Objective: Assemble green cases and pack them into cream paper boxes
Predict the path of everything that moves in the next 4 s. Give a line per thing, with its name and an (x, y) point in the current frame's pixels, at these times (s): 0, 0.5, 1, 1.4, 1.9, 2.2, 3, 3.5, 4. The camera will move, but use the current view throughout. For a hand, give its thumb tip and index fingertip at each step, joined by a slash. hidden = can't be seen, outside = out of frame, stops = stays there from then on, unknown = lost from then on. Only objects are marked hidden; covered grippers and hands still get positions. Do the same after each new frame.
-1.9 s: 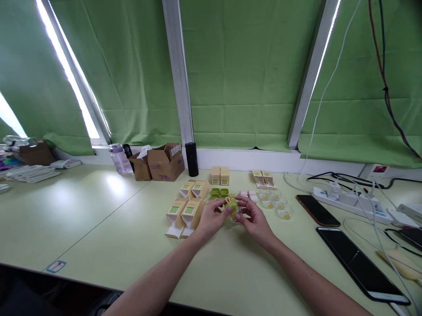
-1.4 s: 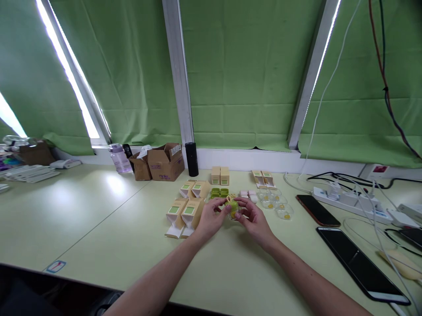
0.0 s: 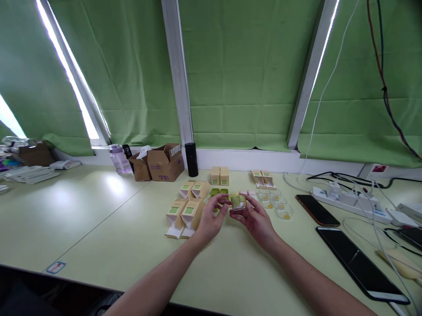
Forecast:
green case with clear base: (237, 203) (238, 203) (234, 205) (232, 207) (229, 211) (231, 215) (232, 221) (234, 225) (234, 225)
cream paper box: (258, 177) (258, 177) (258, 177) (258, 177) (258, 177) (258, 177) (256, 174) (248, 170) (220, 186)
left hand: (228, 204)/(228, 197) (229, 204)/(228, 198) (236, 211)/(230, 196) (236, 215)/(231, 197) (231, 220)/(231, 201) (233, 225)/(235, 207) (235, 231)/(237, 213) (229, 205)/(229, 202) (212, 191)/(222, 195)
right hand: (246, 202)/(241, 196) (248, 202)/(244, 196) (239, 209)/(244, 194) (237, 214)/(243, 195) (254, 194)/(250, 197) (262, 182)/(258, 184) (256, 181)/(259, 189) (255, 178)/(250, 179) (238, 217)/(229, 214)

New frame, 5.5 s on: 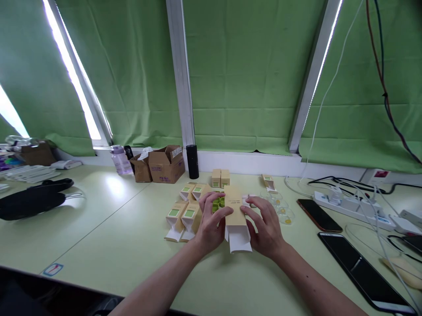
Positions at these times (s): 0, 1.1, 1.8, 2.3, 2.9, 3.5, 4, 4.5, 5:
cream paper box: (235, 209) (236, 197) (235, 196) (237, 198) (233, 196) (234, 197) (235, 198) (235, 198) (239, 197)
left hand: (229, 214)/(231, 213) (231, 214)/(225, 194) (229, 213)/(225, 197) (232, 216)/(233, 203) (230, 209)/(229, 198) (230, 209)/(231, 200) (231, 211)/(232, 202) (232, 213)/(232, 201) (237, 230)/(234, 195)
right hand: (250, 219)/(241, 207) (245, 215)/(252, 195) (246, 212)/(242, 199) (249, 211)/(241, 199) (244, 215)/(239, 200) (243, 213)/(240, 200) (244, 211)/(240, 203) (245, 210)/(240, 201) (246, 208)/(245, 198)

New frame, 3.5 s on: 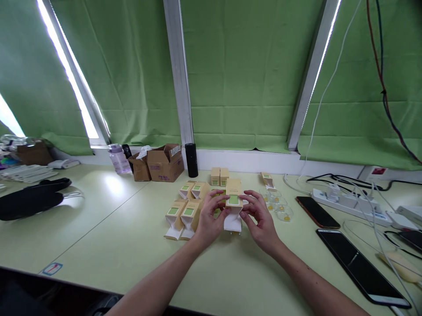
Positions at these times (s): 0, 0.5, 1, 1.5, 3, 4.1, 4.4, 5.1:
left hand: (230, 207)/(230, 198) (231, 209)/(231, 200) (231, 210)/(232, 199) (236, 227)/(233, 193) (229, 211)/(225, 196) stops

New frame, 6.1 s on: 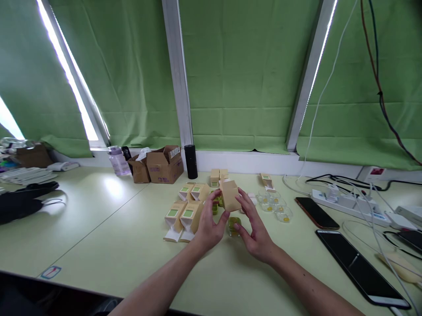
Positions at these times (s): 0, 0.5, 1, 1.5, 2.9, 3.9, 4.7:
green case with clear base: (234, 226) (234, 226) (234, 226) (245, 216) (244, 215) (252, 197) (245, 201)
cream paper box: (230, 195) (221, 190) (216, 197) (227, 213) (230, 219) (231, 220) (233, 222)
left hand: (228, 210)/(221, 192) (227, 207)/(214, 190) (221, 203)/(212, 194) (225, 220)/(223, 204) (223, 207)/(226, 200) (218, 217)/(225, 199) (221, 218)/(228, 200)
right hand: (237, 222)/(236, 198) (237, 230)/(226, 210) (238, 230)/(231, 213) (249, 220)/(245, 211) (249, 223)/(244, 209) (254, 201)/(257, 191) (249, 205)/(255, 193)

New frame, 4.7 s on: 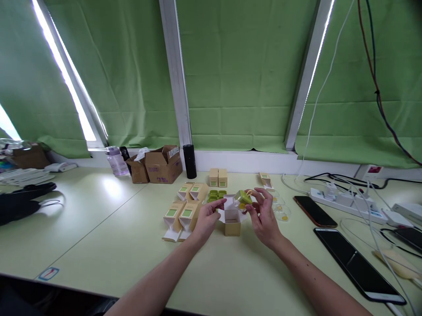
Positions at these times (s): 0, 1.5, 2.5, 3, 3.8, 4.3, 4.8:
green case with clear base: (244, 200) (232, 218) (232, 221) stops
left hand: (220, 217)/(227, 200) (220, 219)/(228, 201) (221, 219)/(228, 201) (221, 217)/(229, 201) (225, 215)/(227, 201) (230, 215)/(227, 203) (230, 217)/(226, 203)
right hand: (247, 204)/(253, 192) (237, 215)/(235, 218) (236, 216)/(232, 220) (238, 214)/(233, 218) (245, 207)/(243, 201) (244, 209)/(243, 201) (244, 213)/(243, 203)

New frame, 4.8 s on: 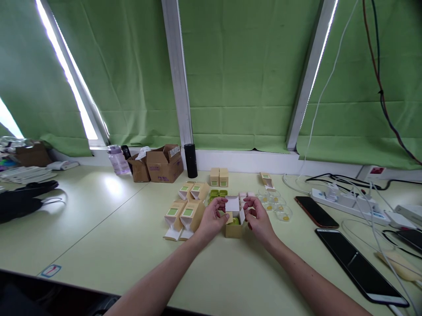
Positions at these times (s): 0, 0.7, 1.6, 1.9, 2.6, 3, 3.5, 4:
left hand: (231, 216)/(227, 202) (230, 217)/(227, 203) (229, 217)/(224, 201) (229, 217)/(227, 208) (228, 217)/(227, 214) (226, 217)/(227, 218) (227, 222)/(228, 223) (227, 226)/(226, 228)
right hand: (245, 212)/(244, 202) (238, 214)/(240, 204) (236, 215)/(239, 204) (236, 214)/(239, 205) (240, 218)/(239, 217) (241, 220)/(240, 222) (242, 222)/(241, 224) (242, 224)/(241, 228)

